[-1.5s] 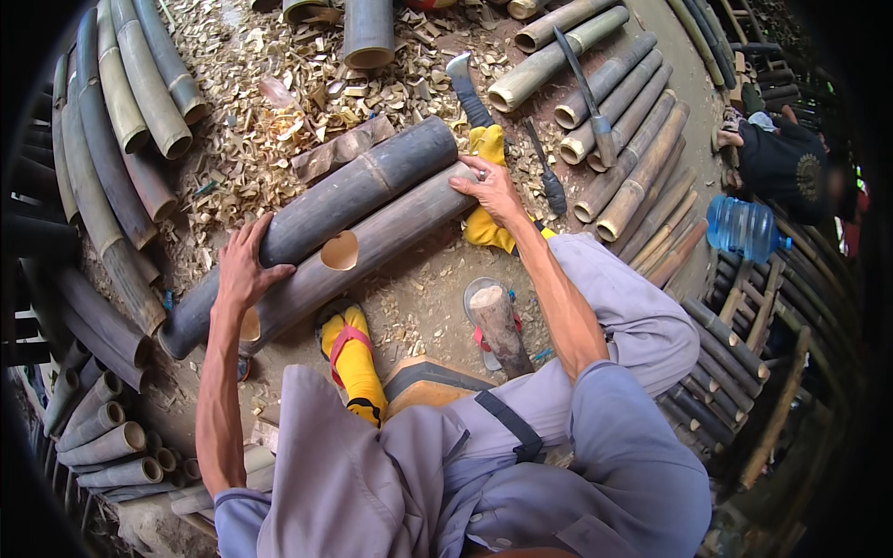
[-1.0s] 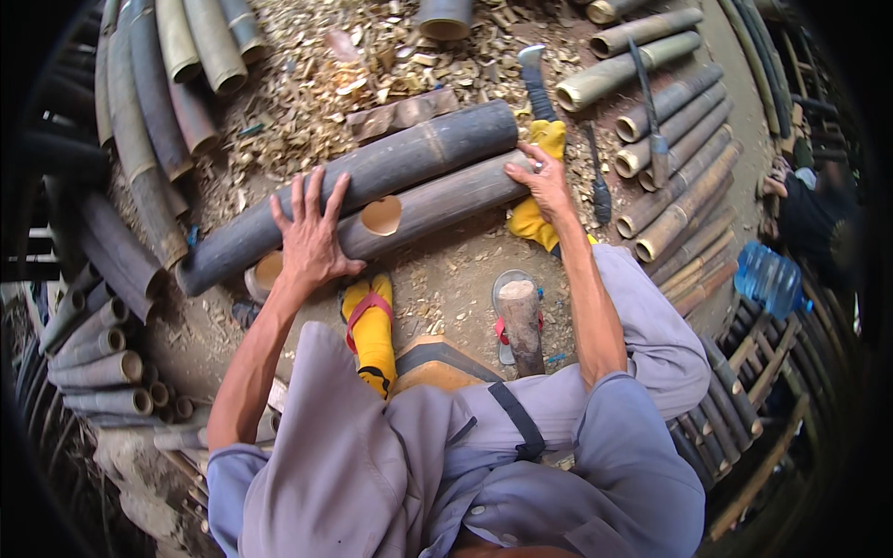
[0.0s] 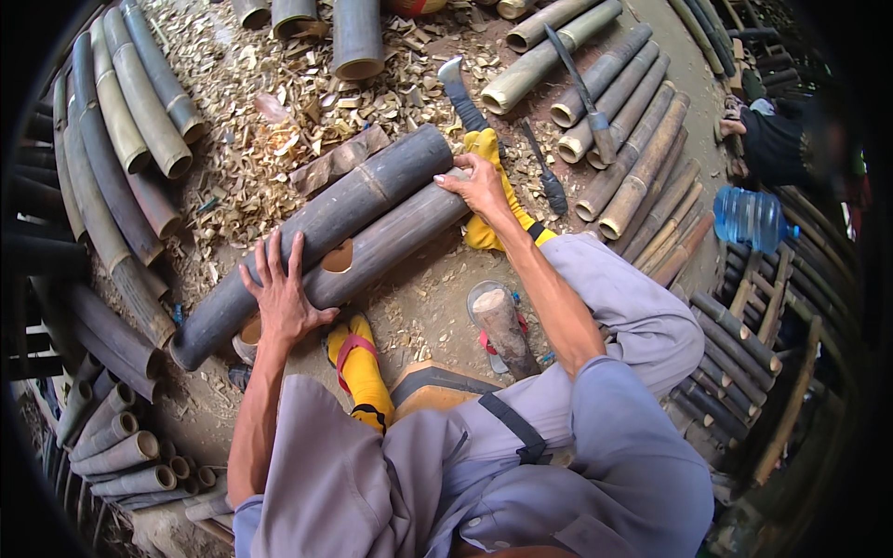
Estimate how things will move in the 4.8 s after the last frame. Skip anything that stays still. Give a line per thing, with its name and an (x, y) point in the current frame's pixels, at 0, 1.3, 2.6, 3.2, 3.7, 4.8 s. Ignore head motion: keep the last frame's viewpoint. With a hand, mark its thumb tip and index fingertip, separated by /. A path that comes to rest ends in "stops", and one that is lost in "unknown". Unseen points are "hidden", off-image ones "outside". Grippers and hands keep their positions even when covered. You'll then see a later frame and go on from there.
long dark bamboo tube: (310, 230) (298, 242) hidden (302, 242) (301, 241) (289, 249)
short knife with wrapped handle: (462, 98) (460, 93) (386, 257) (383, 256) (388, 258) (386, 285)
right hand: (437, 179)/(456, 161) (462, 116)/(478, 103) (396, 270)/(382, 240) (391, 264)/(377, 237) (390, 269)/(384, 246) (375, 274)/(375, 260)

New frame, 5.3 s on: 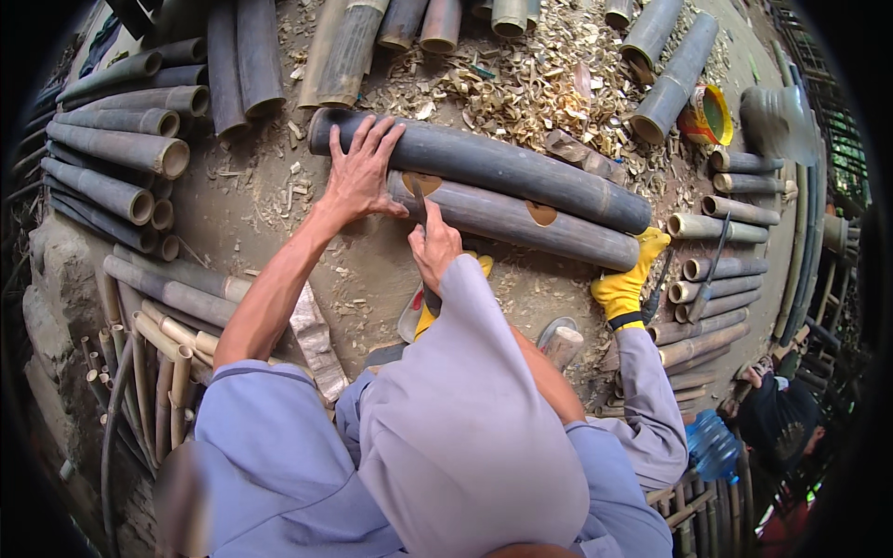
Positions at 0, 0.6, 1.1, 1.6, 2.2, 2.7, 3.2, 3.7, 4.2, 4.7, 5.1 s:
long dark bamboo tube: (488, 163) (483, 163) (486, 163) (489, 163) (491, 168) (492, 170) (510, 175) (511, 175) (518, 178) (522, 178) (500, 176)
short knife with wrapped handle: (421, 223) (414, 215) (422, 208) (472, 178) (462, 182) (577, 94) (604, 234) (588, 228) (697, 176) (662, 177) (666, 196)
left hand: (401, 214)/(401, 127) (400, 213)/(396, 126) (405, 209)/(400, 125) (383, 163)/(407, 121) (386, 171)/(411, 129) (384, 173)/(411, 129) (488, 194)/(505, 145) (514, 203)/(536, 155) (511, 203)/(531, 154) (513, 201)/(532, 167) (493, 263)/(493, 250)
right hand: (420, 228)/(427, 195) (407, 218)/(417, 204) (415, 197)/(426, 183) (460, 179)/(476, 176) (451, 183)/(468, 178) (558, 77)/(565, 81) (602, 234)/(615, 233) (588, 229)/(602, 225) (699, 184)/(713, 175) (650, 183)/(674, 172) (652, 205)/(660, 188)

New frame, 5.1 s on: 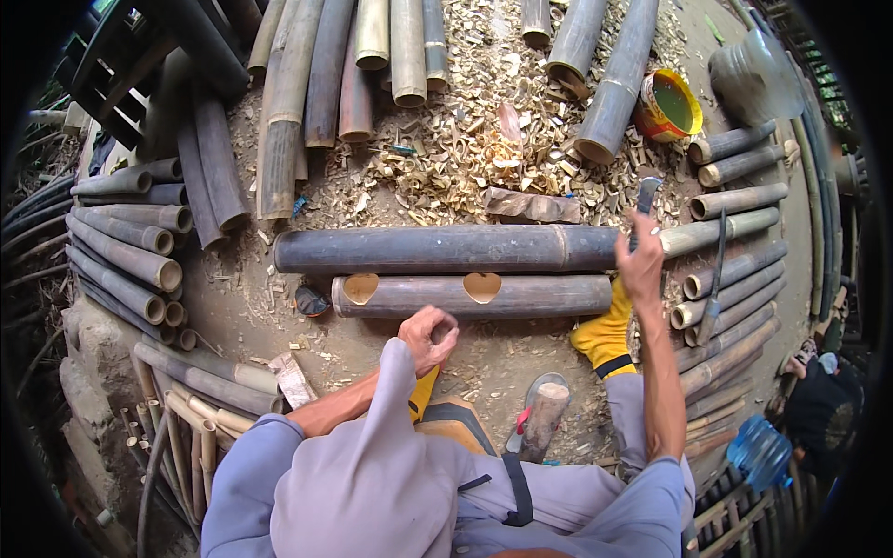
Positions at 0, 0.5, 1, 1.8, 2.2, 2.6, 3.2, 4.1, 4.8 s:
long dark bamboo tube: (449, 250) (449, 250) (449, 250) (449, 250) (456, 245) (454, 301) (511, 221) (512, 261) (513, 255)
bamboo tube with two holes: (472, 296) (475, 290) (347, 252) (235, 158) (252, 140) stops
rough wooden block: (532, 206) (532, 206) (532, 206) (532, 206) (532, 206) (532, 206) (532, 206) (492, 218) (486, 218)
left hand: (454, 334)/(452, 321) (424, 281)/(431, 290) (314, 271)/(320, 240) (236, 167)/(212, 154) (370, 281)/(375, 274) (415, 340)/(419, 320) (470, 238)/(474, 204) (472, 234)/(478, 200) (395, 307)/(401, 290)
right hand: (622, 234)/(628, 212) (541, 317)/(535, 275) (459, 350)/(462, 282) (487, 289)/(484, 262) (484, 269)/(470, 222) (487, 344)/(495, 286) (496, 322)/(547, 286) (491, 343)/(541, 318) (760, 456)/(781, 433)

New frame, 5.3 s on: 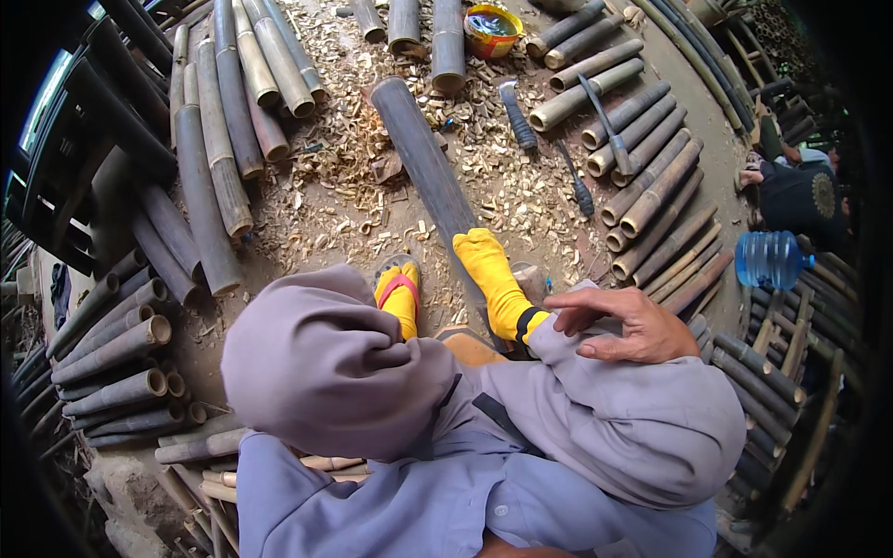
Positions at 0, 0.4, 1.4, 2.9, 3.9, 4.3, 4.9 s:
long machete: (604, 123) (604, 123) (604, 123) (604, 123) (574, 122) (474, 122) (468, 122)
purplish-brown bamboo pole with node: (232, 86) (232, 86) (232, 86) (279, 72) (316, 158) (354, 94) (342, 101)
left hand: (333, 305)/(330, 286) (295, 201)/(292, 182) (249, 182)/(256, 196) (341, 96)/(306, 73) (337, 119)/(275, 97) (368, 101)/(288, 95) (360, 96)/(298, 74)
right hand: (582, 354)/(555, 310) (534, 309)/(498, 269) (454, 178)/(445, 171) (608, 51)/(623, 32) (569, 162)/(573, 154) (478, 165)/(487, 156) (473, 170)/(478, 156)

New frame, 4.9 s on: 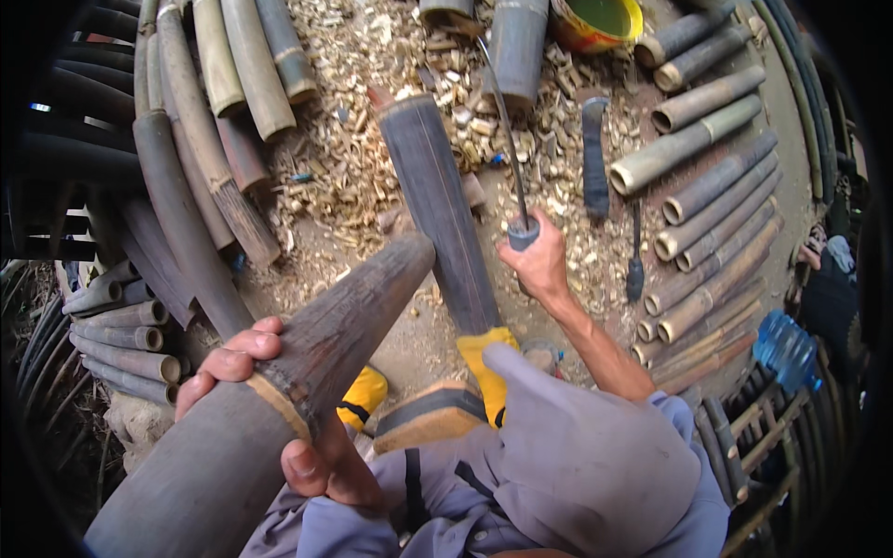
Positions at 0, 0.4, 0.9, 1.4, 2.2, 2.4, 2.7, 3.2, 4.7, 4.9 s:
long machete: (512, 160) (470, 155) (456, 166) (491, 158) (568, 220) (538, 245) (614, 222) (597, 242) (500, 198) (497, 188)
purplish-brown bamboo pole with node: (279, 402) (352, 468) (374, 456) (386, 462) (394, 463) (376, 453) (302, 310) (227, 199) (194, 203) (194, 203)
left hand: (306, 469)/(193, 373) (392, 544)/(242, 459) (413, 535)/(261, 459) (422, 522)/(282, 469) (425, 510)/(291, 458) (416, 500)/(288, 449) (410, 370)/(228, 238) (297, 258)/(274, 252) (480, 267)/(442, 239) (512, 280)/(476, 236)
right hand: (501, 244)/(514, 221) (469, 264)/(485, 234) (463, 265)/(479, 232) (538, 230)/(543, 202) (637, 220)/(629, 206) (596, 245)/(588, 224) (644, 251)/(647, 229) (619, 291)/(626, 278) (506, 289)/(532, 256) (508, 294)/(539, 267)

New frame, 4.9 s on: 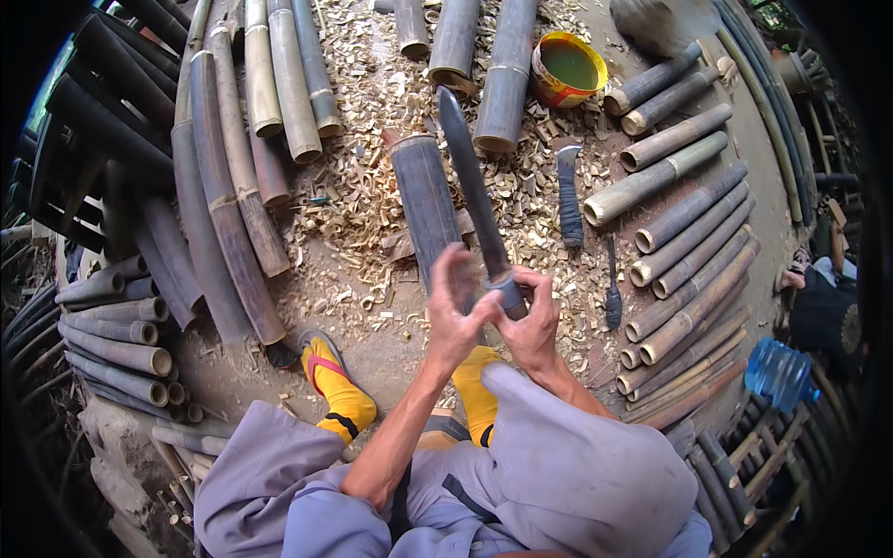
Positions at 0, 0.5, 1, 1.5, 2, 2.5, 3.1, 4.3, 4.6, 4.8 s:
long machete: (480, 209) (348, 237) (333, 238) (385, 214) (374, 248) (371, 243) (372, 245) (366, 254) (371, 250) (375, 270)
wooden club mallet: hidden hidden hidden (564, 322) (530, 310) (528, 260) (442, 139) (452, 235) (535, 234) (522, 262)
left hand: (493, 287)/(462, 252) (379, 279)/(379, 279) (364, 281)/(365, 281) (353, 264)/(352, 259) (338, 263)/(320, 269) (340, 258)/(311, 264) (341, 256)/(309, 260) (342, 264)/(325, 256) (316, 292)/(310, 279) (335, 321)/(332, 312)
right hand: (490, 301)/(516, 275) (559, 415)/(584, 392) (548, 404)/(575, 366) (554, 368)/(585, 323) (532, 346)/(551, 282) (536, 311)/(556, 229) (475, 218)/(461, 94) (491, 290)/(481, 205) (521, 287)/(541, 234) (515, 317)/(539, 257)

